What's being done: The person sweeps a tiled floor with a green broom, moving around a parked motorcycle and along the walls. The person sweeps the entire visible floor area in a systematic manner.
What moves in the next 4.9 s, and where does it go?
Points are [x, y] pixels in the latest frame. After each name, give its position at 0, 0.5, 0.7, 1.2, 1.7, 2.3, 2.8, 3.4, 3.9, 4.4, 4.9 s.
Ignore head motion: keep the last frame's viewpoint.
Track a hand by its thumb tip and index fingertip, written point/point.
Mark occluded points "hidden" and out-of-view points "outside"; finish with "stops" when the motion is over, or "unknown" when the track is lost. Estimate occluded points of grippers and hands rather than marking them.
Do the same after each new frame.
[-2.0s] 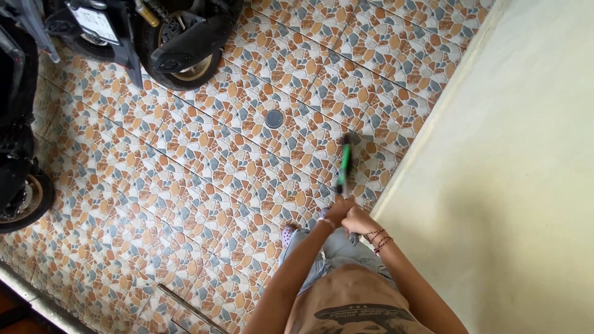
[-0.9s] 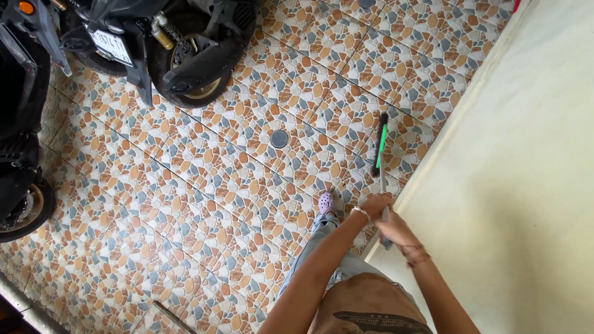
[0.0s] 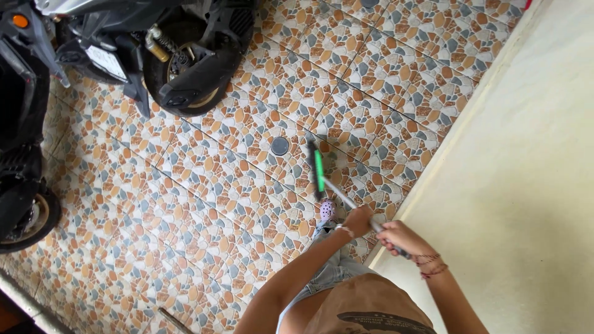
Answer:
green broom with silver handle: [322, 177] [361, 150] [314, 159] [336, 156] [428, 124] [352, 118] [465, 89] [348, 116] [421, 87] [443, 53] [387, 60]
left hand: [372, 220]/[368, 223] [363, 208]/[365, 209] [344, 213]/[342, 214] [389, 208]/[385, 203] [420, 177]/[421, 180] [405, 164]/[406, 160] [469, 146]/[467, 148] [393, 147]/[392, 145] [459, 141]/[458, 139] [441, 116]/[443, 117] [452, 86]/[443, 94]
right hand: [381, 239]/[378, 243] [345, 219]/[349, 222] [334, 227]/[337, 227] [404, 214]/[399, 216] [401, 182]/[403, 189] [435, 153]/[428, 157] [476, 138]/[471, 146] [413, 144]/[411, 148] [489, 130]/[484, 136] [446, 103]/[444, 110] [478, 79]/[471, 87]

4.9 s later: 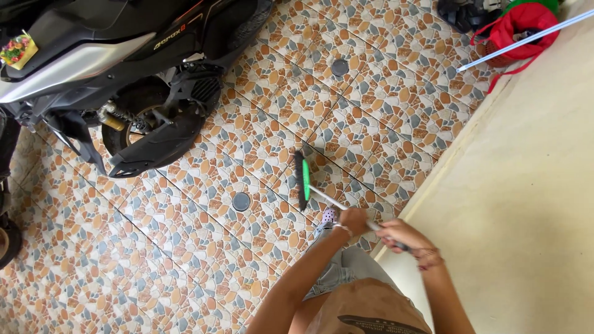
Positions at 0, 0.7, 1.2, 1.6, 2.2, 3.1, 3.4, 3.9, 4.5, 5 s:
green broom with silver handle: [308, 186] [345, 170] [305, 175] [409, 139] [338, 157] [419, 120] [351, 147] [373, 123] [422, 95] [357, 104]
left hand: [370, 216]/[362, 222] [362, 215]/[363, 215] [364, 212]/[363, 214] [426, 196]/[424, 195] [387, 187]/[378, 191] [426, 157]/[421, 164] [389, 172]/[389, 171] [417, 163]/[409, 158] [424, 127]/[417, 131] [408, 137]/[403, 133]
right hand: [378, 234]/[379, 232] [357, 218]/[360, 227] [382, 224]/[378, 221] [428, 206]/[430, 211] [398, 196]/[395, 199] [425, 174]/[428, 177] [406, 174]/[407, 175] [438, 159]/[436, 163] [417, 145]/[420, 149] [440, 121]/[434, 126]

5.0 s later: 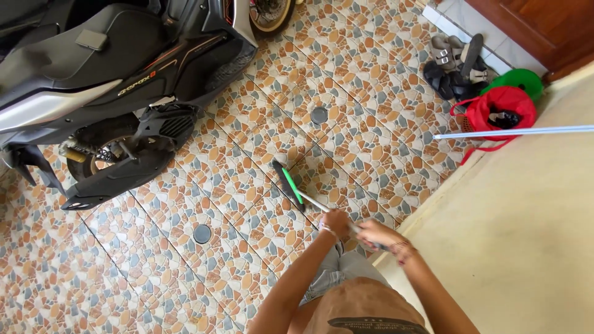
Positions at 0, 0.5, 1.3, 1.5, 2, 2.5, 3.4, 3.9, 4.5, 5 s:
green broom with silver handle: [295, 190] [363, 168] [293, 186] [332, 171] [319, 170] [284, 178] [349, 132] [337, 143] [406, 106] [342, 132]
left hand: [346, 226]/[343, 219] [379, 201]/[377, 204] [338, 201]/[335, 207] [371, 203]/[368, 199] [340, 197]/[339, 197] [328, 197]/[323, 196] [371, 153]/[373, 155] [380, 153]/[378, 155] [422, 129]/[423, 133] [373, 143]/[374, 145]
right hand: [357, 238]/[355, 237] [363, 229]/[366, 227] [358, 232]/[355, 230] [378, 223]/[379, 227] [338, 219]/[337, 218] [348, 186]/[340, 197] [417, 131]/[424, 148] [452, 113]/[457, 132] [462, 102]/[469, 119] [418, 110]/[428, 125]

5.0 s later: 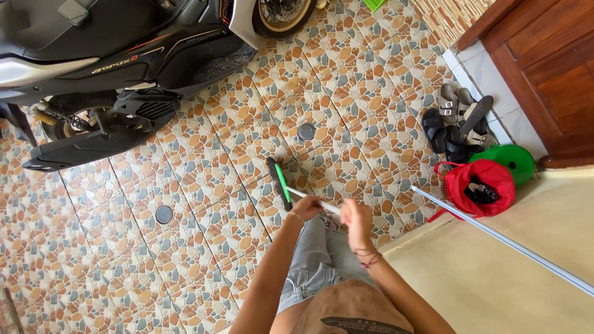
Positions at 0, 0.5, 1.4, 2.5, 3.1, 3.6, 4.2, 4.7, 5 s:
green broom with silver handle: [286, 187] [350, 170] [275, 175] [277, 159] [390, 118] [328, 126] [401, 95] [307, 129] [328, 120]
left hand: [324, 197]/[326, 199] [378, 185]/[381, 190] [337, 188]/[342, 191] [335, 176]/[338, 180] [406, 149]/[405, 153] [368, 145]/[369, 147] [423, 122]/[420, 126] [345, 141]/[344, 145] [372, 134]/[371, 139]
right hand: [348, 201]/[349, 223] [393, 198]/[387, 225] [378, 187]/[375, 211] [387, 168]/[385, 191] [435, 131]/[428, 157] [418, 118]/[416, 137] [468, 96]/[466, 123] [384, 113]/[388, 135] [434, 93]/[433, 116]

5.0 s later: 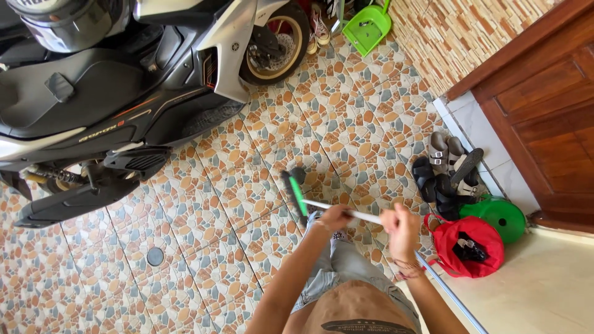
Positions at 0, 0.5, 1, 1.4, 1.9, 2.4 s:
green broom with silver handle: [303, 200] [345, 156] [274, 166] [337, 139] [316, 137] [382, 109]
left hand: [352, 203]/[352, 206] [366, 183]/[362, 183] [319, 183]/[322, 179] [376, 166]/[371, 166] [351, 160]/[348, 157] [426, 148]/[427, 145]
right hand: [398, 204]/[396, 231] [359, 184]/[356, 211] [335, 168]/[335, 188] [388, 155]/[383, 179] [376, 132]/[376, 153] [496, 92]/[492, 125]

